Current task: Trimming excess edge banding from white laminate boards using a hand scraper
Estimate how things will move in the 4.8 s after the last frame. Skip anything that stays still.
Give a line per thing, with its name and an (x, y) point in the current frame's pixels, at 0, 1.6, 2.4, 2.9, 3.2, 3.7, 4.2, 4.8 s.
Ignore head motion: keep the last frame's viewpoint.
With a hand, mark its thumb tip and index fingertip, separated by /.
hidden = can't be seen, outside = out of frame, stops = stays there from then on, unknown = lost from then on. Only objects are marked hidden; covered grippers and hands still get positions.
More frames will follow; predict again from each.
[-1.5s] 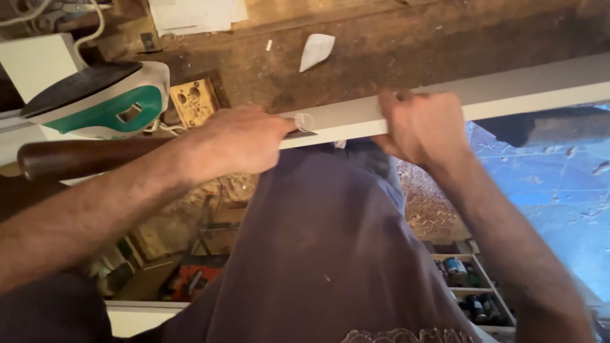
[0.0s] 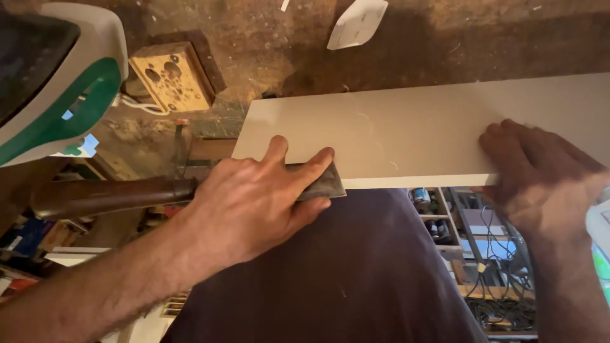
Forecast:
white laminate board: (448, 135) (537, 116) outside outside outside outside outside (591, 241)
wide-bladed scraper with wooden handle: (191, 191) (334, 266) outside outside outside outside (538, 220) (403, 258)
left hand: (327, 205)/(331, 148) (467, 240)/(448, 176) outside outside outside outside (551, 237)/(535, 189) (421, 269)/(396, 235)
right hand: (491, 145)/(486, 142) outside unknown

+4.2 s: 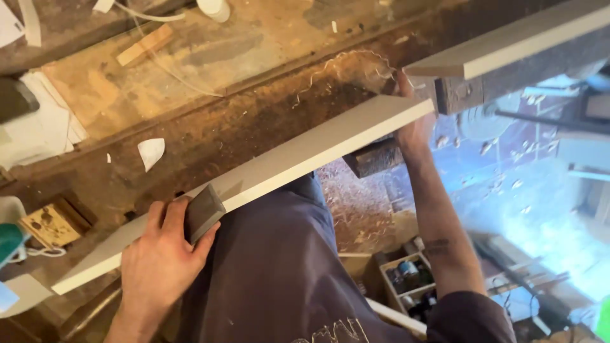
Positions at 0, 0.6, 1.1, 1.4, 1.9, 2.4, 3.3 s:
white laminate board: (281, 167) (185, 216) (173, 224) (189, 216) (145, 255) (87, 308) (164, 225)
wide-bladed scraper with wooden handle: (198, 219) (83, 267) outside outside outside outside (40, 296)
left hand: (217, 228)/(186, 202) (102, 273)/(68, 252) outside outside outside/(22, 336) outside (50, 282)/(49, 278)
right hand: (400, 100)/(407, 77) (452, 229)/(467, 231) (191, 233)/(167, 214) (211, 225)/(203, 210) unknown

